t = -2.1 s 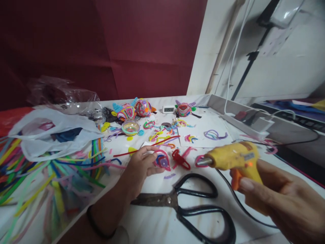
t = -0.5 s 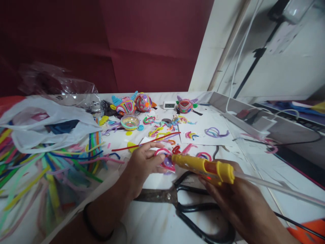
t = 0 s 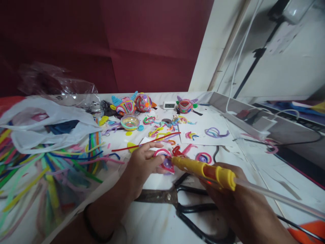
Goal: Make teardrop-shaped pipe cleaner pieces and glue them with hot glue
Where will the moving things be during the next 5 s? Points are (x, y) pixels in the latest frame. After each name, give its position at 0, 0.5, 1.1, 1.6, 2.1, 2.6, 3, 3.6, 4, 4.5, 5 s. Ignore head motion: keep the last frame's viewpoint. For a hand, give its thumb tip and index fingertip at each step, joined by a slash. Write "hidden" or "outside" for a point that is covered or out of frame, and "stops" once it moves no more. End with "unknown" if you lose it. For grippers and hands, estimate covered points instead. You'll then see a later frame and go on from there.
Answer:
yellow hot glue gun: (207, 172) (207, 175) (207, 180) (207, 181) (228, 176) (235, 145) (218, 140) (221, 145) stops
pink, white, blue and purple pipe cleaner teardrop: (166, 162) (166, 162) (165, 163) (165, 163) (163, 161) (164, 160) (164, 159) (166, 161) (166, 163) (170, 153) (169, 154)
left hand: (167, 156)/(164, 147) (167, 156)/(163, 147) (166, 159)/(163, 147) (164, 160)/(163, 148) (164, 158)/(161, 147) (168, 155)/(161, 145) (168, 155)/(161, 146) (169, 157)/(165, 151) (170, 157)/(165, 152) (169, 154)/(167, 158) (169, 152)/(168, 156)
right hand: (210, 181)/(203, 170) (209, 183)/(207, 173) (208, 190)/(206, 176) (209, 190)/(207, 178) (225, 193)/(222, 175) (229, 154)/(239, 156) (221, 147)/(229, 143) (166, 158)/(173, 161) (166, 161)/(172, 162) (171, 152)/(176, 154) (172, 151)/(175, 156)

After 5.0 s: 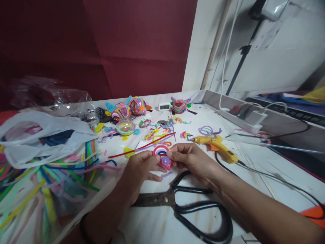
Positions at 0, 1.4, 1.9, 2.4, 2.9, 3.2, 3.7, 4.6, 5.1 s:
pink, white, blue and purple pipe cleaner teardrop: (163, 157) (161, 165) (163, 164) (163, 164) (163, 161) (164, 161) (164, 162) (167, 162) (168, 165)
left hand: (163, 155)/(163, 159) (161, 156)/(160, 160) (161, 157)/(161, 160) (162, 159)/(161, 162) (165, 162)/(163, 159) (165, 164)/(163, 161) (167, 166)/(162, 161) (168, 163)/(164, 161) (166, 165)/(164, 170)
right hand: (165, 154)/(170, 158) (161, 161)/(167, 165) (162, 167)/(167, 166) (162, 167)/(168, 166) (163, 162)/(172, 163) (163, 164)/(170, 163) (166, 154)/(169, 156) (164, 159)/(171, 161) (169, 159)/(169, 160)

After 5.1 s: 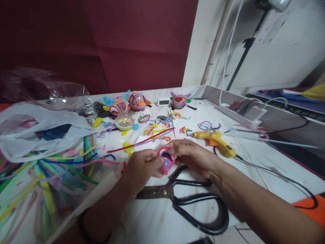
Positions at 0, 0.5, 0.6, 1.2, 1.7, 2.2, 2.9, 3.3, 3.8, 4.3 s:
pink, white, blue and purple pipe cleaner teardrop: (167, 159) (168, 158) (168, 158) (169, 161) (168, 157) (166, 158) (162, 166) (160, 164) (160, 163) (163, 158)
left hand: (164, 160)/(163, 164) (167, 159)/(166, 164) (166, 159)/(166, 164) (167, 161)/(167, 165) (164, 158)/(163, 161) (165, 154)/(164, 157) (164, 152)/(163, 156) (162, 150)/(161, 154) (160, 151)/(160, 154) (167, 159)/(164, 151)
right hand: (168, 153)/(168, 154) (166, 153)/(171, 155) (165, 152)/(171, 154) (166, 154)/(169, 156) (169, 143)/(171, 150) (168, 150)/(170, 152) (165, 155)/(167, 156) (195, 135)/(197, 141) (219, 149)/(223, 148) (218, 141)/(221, 147)

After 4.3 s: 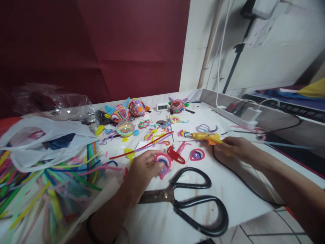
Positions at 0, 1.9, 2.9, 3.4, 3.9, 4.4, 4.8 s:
yellow hot glue gun: (210, 139) (209, 133) (202, 139) stops
pink, white, blue and purple pipe cleaner teardrop: (163, 163) (149, 151) (133, 139) (137, 138) (136, 142) (135, 147) (133, 147)
left hand: (166, 164)/(163, 155) (142, 146)/(143, 145) (121, 135)/(125, 132) (130, 133)/(132, 131) (132, 136)/(130, 139) (142, 141)/(138, 143) (140, 143)/(135, 144)
right hand: (216, 143)/(219, 149) (210, 139)/(214, 137) (164, 150)/(170, 155) (139, 144)/(140, 147) (143, 144)/(143, 148) (141, 146)/(141, 149) (138, 148)/(139, 150)

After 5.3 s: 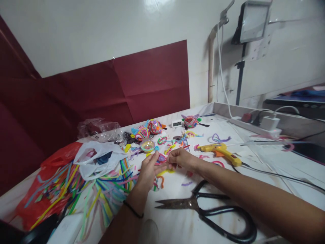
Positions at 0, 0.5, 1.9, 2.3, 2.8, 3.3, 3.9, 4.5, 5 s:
yellow hot glue gun: (220, 150) (220, 150) (220, 150) (220, 150) (220, 150) (220, 150) (220, 150) (217, 148) (220, 143)
pink, white, blue and purple pipe cleaner teardrop: (161, 159) (160, 157) (162, 152) (161, 152) (161, 151) (165, 154) (173, 157) stops
left hand: (160, 152)/(160, 155) (159, 154)/(157, 157) (157, 153)/(157, 156) (158, 153)/(158, 155) (160, 154)/(159, 154) (162, 159)/(164, 154) (168, 162)/(171, 157) (171, 164)/(174, 159) (168, 163)/(173, 159)
right hand: (163, 158)/(164, 161) (164, 157)/(165, 161) (167, 154)/(167, 157) (166, 154)/(166, 158) (164, 157)/(164, 161) (223, 157)/(220, 156) (252, 164)/(249, 158) (225, 153)/(231, 154) (225, 147)/(233, 155)

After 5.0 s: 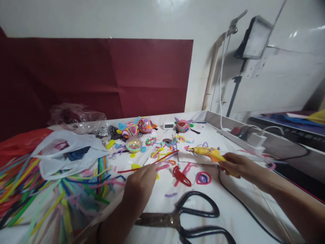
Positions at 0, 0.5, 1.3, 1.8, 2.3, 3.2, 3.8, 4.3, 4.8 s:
yellow hot glue gun: (211, 154) (204, 141) (196, 154) (197, 159) (196, 160) (196, 162) (195, 166) (194, 170) (195, 170)
left hand: (154, 171)/(160, 167) (153, 170)/(157, 167) (154, 169)/(157, 167) (154, 171)/(158, 171) stops
right hand: (216, 159)/(222, 169) (206, 150)/(208, 157) (195, 165)/(193, 156) (196, 170)/(195, 160) (194, 171)/(196, 166) (197, 171)/(196, 167) (198, 176)/(194, 172) (197, 176)/(192, 169) (198, 176)/(195, 171)

